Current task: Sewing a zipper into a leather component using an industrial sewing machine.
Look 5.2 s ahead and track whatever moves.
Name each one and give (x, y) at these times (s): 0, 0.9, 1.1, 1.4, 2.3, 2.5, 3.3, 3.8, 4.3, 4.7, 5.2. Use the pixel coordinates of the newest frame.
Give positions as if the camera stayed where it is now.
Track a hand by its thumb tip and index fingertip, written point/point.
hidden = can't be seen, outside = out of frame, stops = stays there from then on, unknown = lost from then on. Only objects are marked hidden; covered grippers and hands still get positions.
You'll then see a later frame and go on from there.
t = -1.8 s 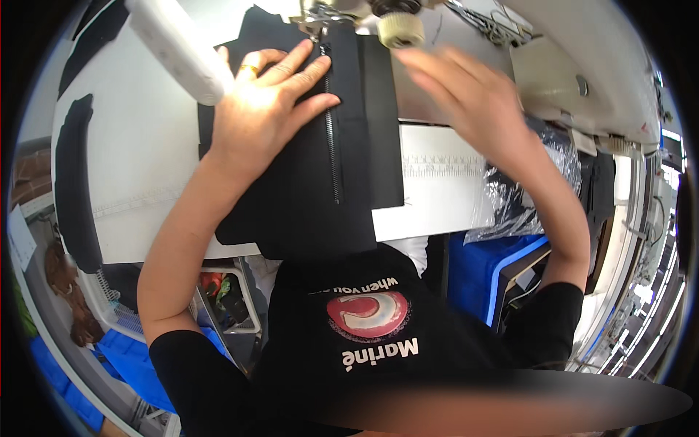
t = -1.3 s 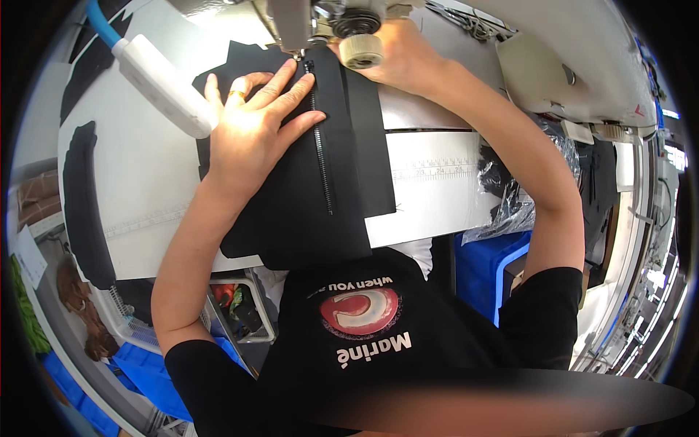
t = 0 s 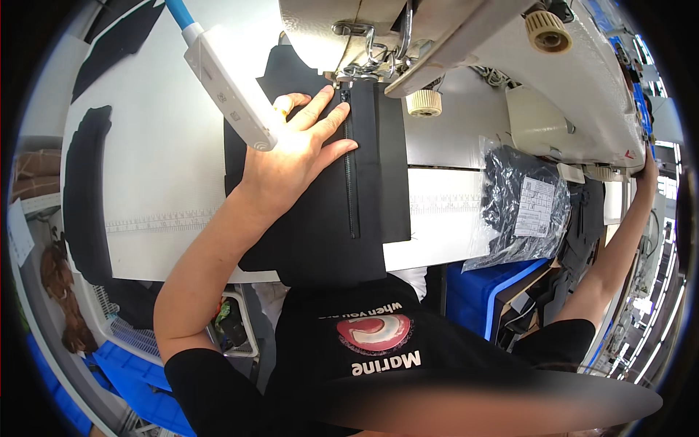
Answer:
right hand: (649, 140)/(646, 141) (376, 124)/(389, 131) (367, 97)/(369, 115) (497, 131)/(500, 136) (648, 165)/(636, 161) (649, 144)/(639, 141) (646, 164)/(640, 152) (644, 163)/(639, 152) (646, 152)/(641, 147) (645, 142)/(639, 140) (647, 146)/(639, 140)

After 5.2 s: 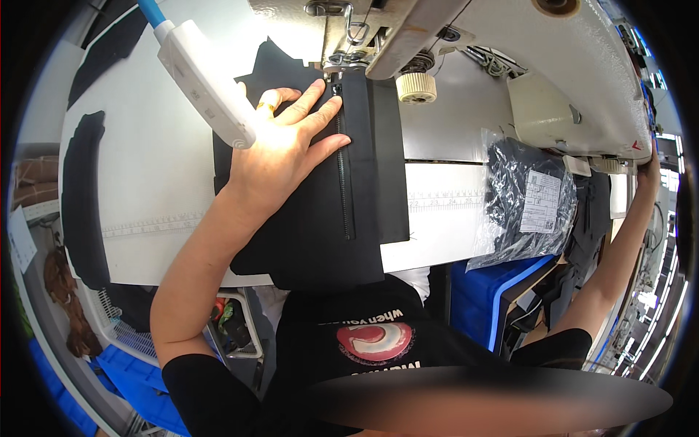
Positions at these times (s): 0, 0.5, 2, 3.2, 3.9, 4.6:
right hand: (651, 138)/(644, 132) (650, 135)/(643, 130) (356, 136)/(359, 99) (352, 127)/(353, 107) (353, 120)/(357, 99) (352, 120)/(360, 106)

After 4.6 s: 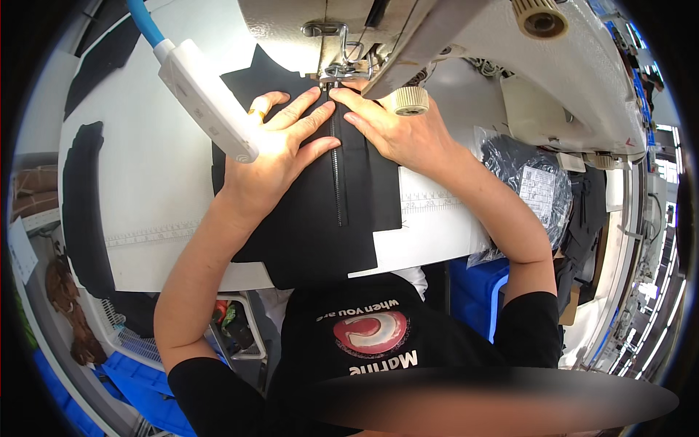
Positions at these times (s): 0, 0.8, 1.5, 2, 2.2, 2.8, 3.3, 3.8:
black leather panel with zipper: (310, 173) (310, 172) (311, 168) (304, 158) (302, 148) (297, 137) stops
left hand: (330, 142)/(326, 104) (328, 139)/(326, 104) (330, 137)/(324, 102) (338, 271)/(333, 212) (309, 211)/(318, 187) (316, 176)/(300, 170) (292, 184)/(295, 154) (297, 209)/(314, 179)
right hand: (348, 124)/(355, 110) (365, 114)/(354, 98) (372, 114)/(347, 94) (374, 236)/(361, 223) (381, 238)/(390, 225) (351, 217)/(344, 211) (358, 219)/(353, 215) (359, 230)/(348, 218)

